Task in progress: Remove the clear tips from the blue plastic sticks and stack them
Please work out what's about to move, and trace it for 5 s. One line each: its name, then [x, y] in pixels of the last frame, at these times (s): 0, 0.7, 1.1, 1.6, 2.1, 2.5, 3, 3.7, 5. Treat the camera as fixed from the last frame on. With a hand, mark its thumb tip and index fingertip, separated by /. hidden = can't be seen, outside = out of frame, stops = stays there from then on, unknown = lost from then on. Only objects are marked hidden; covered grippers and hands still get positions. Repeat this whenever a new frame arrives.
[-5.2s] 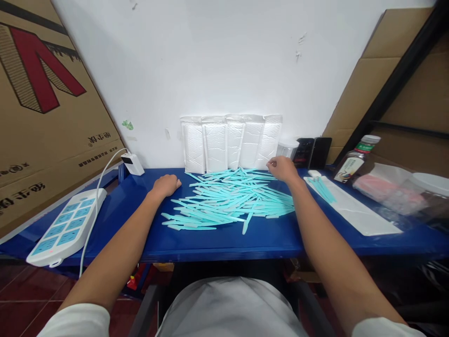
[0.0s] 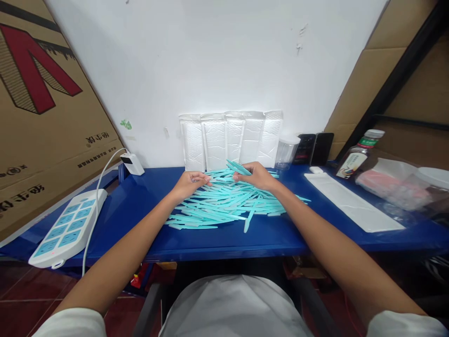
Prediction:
left hand: [213, 177]/[210, 181] [218, 177]/[213, 183] [207, 181]/[211, 177] [211, 186]/[217, 181] [210, 173]/[209, 184] [206, 170]/[203, 179] [209, 171]/[206, 177] [211, 174]/[206, 180] [219, 184]/[215, 182]
right hand: [232, 178]/[235, 179] [226, 177]/[230, 183] [240, 165]/[241, 172] [240, 167]/[239, 173] [239, 167]/[238, 174] [238, 171]/[242, 181] [233, 173]/[238, 181] [230, 178]/[237, 185] [227, 182]/[230, 189]

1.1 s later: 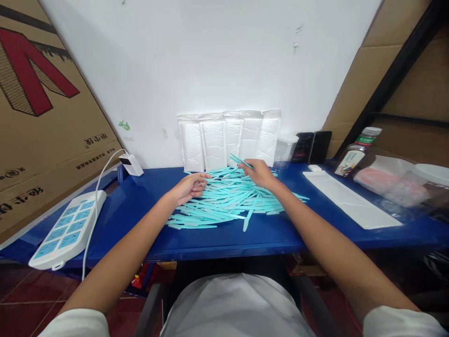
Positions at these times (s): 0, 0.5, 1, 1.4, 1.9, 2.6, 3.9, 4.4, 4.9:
small bunch of blue plastic sticks: [243, 163] [242, 165] [241, 166] [238, 167] [238, 171] [238, 173] [236, 176] [244, 162] [241, 163]
left hand: [206, 181]/[210, 177] [210, 186]/[216, 181] [209, 173]/[208, 184] [205, 170]/[202, 179] [208, 171]/[205, 178] [210, 174]/[206, 180] [218, 184]/[214, 182] [202, 179]/[204, 173] [199, 174]/[203, 179]
right hand: [239, 164]/[240, 172] [239, 166]/[239, 173] [238, 167]/[238, 174] [237, 170]/[241, 180] [232, 173]/[237, 181] [229, 177]/[236, 184] [226, 182]/[230, 189] [241, 162]/[243, 172] [240, 165]/[241, 172]

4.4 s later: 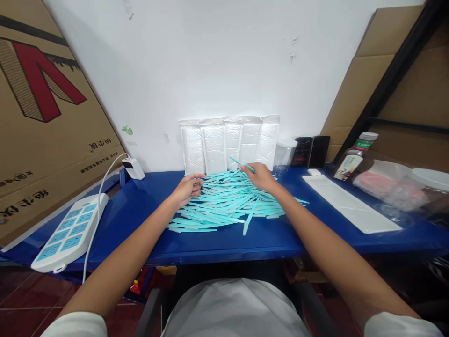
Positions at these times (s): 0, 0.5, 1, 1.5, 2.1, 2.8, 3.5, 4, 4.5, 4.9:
small bunch of blue plastic sticks: [243, 166] [241, 167] [240, 168] [239, 171] [238, 171] [240, 173] [242, 173] [238, 178] [249, 170] [248, 166]
left hand: [202, 183]/[204, 176] [199, 177]/[203, 182] [210, 177]/[207, 177] [202, 181]/[205, 181] [206, 175]/[206, 183] [212, 179]/[209, 178] [212, 181]/[211, 181] [216, 185]/[213, 185] [197, 181]/[201, 176] [202, 182]/[201, 171]
right hand: [241, 166]/[243, 176] [240, 169]/[241, 176] [239, 169]/[237, 175] [235, 172]/[241, 180] [235, 172]/[241, 181] [233, 177]/[236, 181] [233, 178]/[235, 181] [227, 182]/[229, 185] [243, 172]/[243, 170] [247, 167]/[243, 171]

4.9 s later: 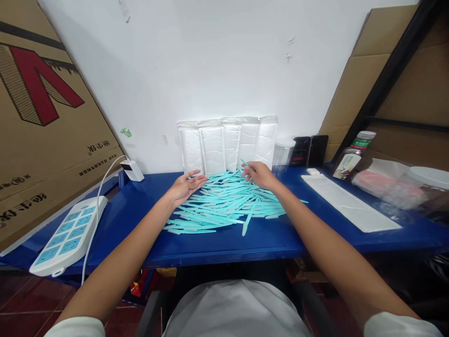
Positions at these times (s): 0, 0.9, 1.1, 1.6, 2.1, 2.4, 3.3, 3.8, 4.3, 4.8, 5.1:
left hand: [201, 183]/[200, 172] [207, 179]/[205, 175] [206, 178]/[207, 177] [211, 183]/[208, 182] [211, 185]/[209, 183] [212, 185]/[209, 185] [211, 184]/[209, 184] [215, 185]/[212, 188] [201, 175]/[201, 162] [200, 173]/[204, 174] [205, 179]/[206, 183]
right hand: [245, 168]/[242, 172] [243, 168]/[242, 176] [241, 170]/[239, 176] [232, 174]/[234, 176] [230, 179]/[231, 181] [230, 178]/[231, 182] [231, 179]/[232, 183] [223, 183]/[224, 187] [241, 162]/[243, 149] [239, 165]/[239, 155] [237, 170]/[237, 164]

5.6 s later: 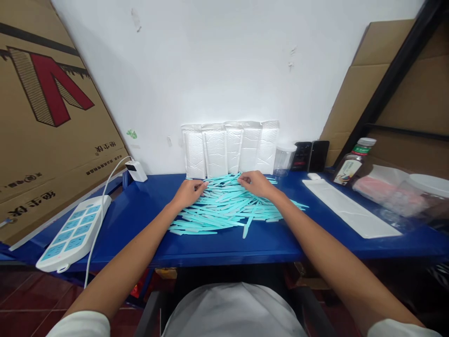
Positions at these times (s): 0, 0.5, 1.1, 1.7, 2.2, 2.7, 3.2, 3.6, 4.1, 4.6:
thick bundle of blue plastic sticks: hidden hidden hidden hidden hidden [231, 183] [229, 177] [223, 177] [218, 184] [215, 186]
left hand: [209, 183]/[205, 193] [209, 184]/[203, 194] [209, 184]/[203, 195] [208, 184]/[204, 194] [208, 185]/[204, 194] [209, 185]/[204, 194] [205, 178]/[205, 177] [222, 189]/[212, 165] [207, 178]/[210, 180] [204, 176]/[202, 172]
right hand: [239, 180]/[239, 185] [238, 182]/[239, 187] [234, 190]/[234, 182] [228, 196]/[229, 183] [226, 201]/[231, 181] [228, 194]/[236, 187] [245, 183]/[241, 178] [240, 184]/[235, 178] [220, 195]/[225, 188] [220, 197]/[223, 189]

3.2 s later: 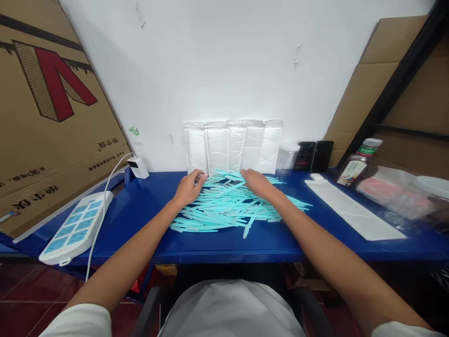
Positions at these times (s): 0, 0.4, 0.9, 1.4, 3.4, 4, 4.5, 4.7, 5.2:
thick bundle of blue plastic sticks: [230, 176] [225, 176] [219, 182] [216, 185] [230, 166] [227, 172] [235, 170] [235, 169] [241, 164]
left hand: [206, 176]/[206, 176] [223, 188]/[214, 164] [209, 177]/[211, 178] [206, 174]/[203, 170] [243, 167]/[241, 177] [237, 174]/[234, 181] [237, 176]/[239, 174] [245, 180]/[244, 171] [224, 164]/[227, 162]
right hand: [247, 183]/[242, 178] [241, 183]/[236, 177] [221, 194]/[227, 187] [221, 196]/[224, 188] [216, 188]/[215, 176] [234, 180]/[232, 172] [219, 175]/[220, 174] [223, 169]/[221, 174] [231, 171]/[238, 174]

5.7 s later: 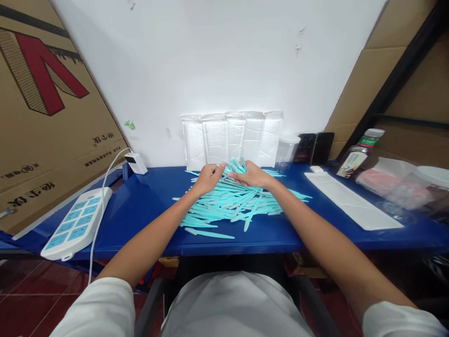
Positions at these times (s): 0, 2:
clear plastic tip: [223, 166] [160, 193]
left hand: [228, 164]/[216, 180] [170, 187]/[162, 183]

